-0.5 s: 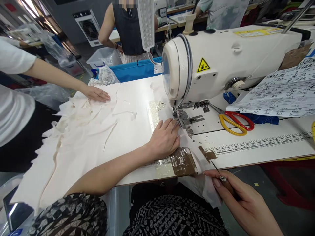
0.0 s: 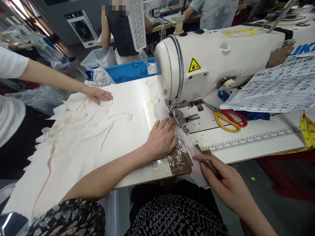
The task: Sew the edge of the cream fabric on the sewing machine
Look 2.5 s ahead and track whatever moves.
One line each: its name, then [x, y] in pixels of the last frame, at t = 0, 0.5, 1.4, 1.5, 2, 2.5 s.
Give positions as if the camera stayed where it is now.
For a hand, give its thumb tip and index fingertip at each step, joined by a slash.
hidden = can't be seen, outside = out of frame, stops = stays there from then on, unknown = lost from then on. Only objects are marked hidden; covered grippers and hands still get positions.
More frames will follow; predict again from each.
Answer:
cream fabric piece: [183, 138] [181, 141] [180, 141] [181, 141] [181, 139] [181, 150]
wooden-handled awl: [207, 163] [206, 172] [205, 168] [204, 168] [203, 166] [204, 154]
left hand: [177, 136]/[176, 124] [172, 131]/[173, 123] [175, 135]/[176, 125] [175, 135]/[176, 126] [175, 134]/[175, 125] [169, 125]/[171, 124]
right hand: [202, 164]/[194, 158] [197, 172]/[189, 168] [196, 169]/[190, 168] [195, 168]/[189, 167] [193, 166]/[187, 166] [191, 160]/[179, 157]

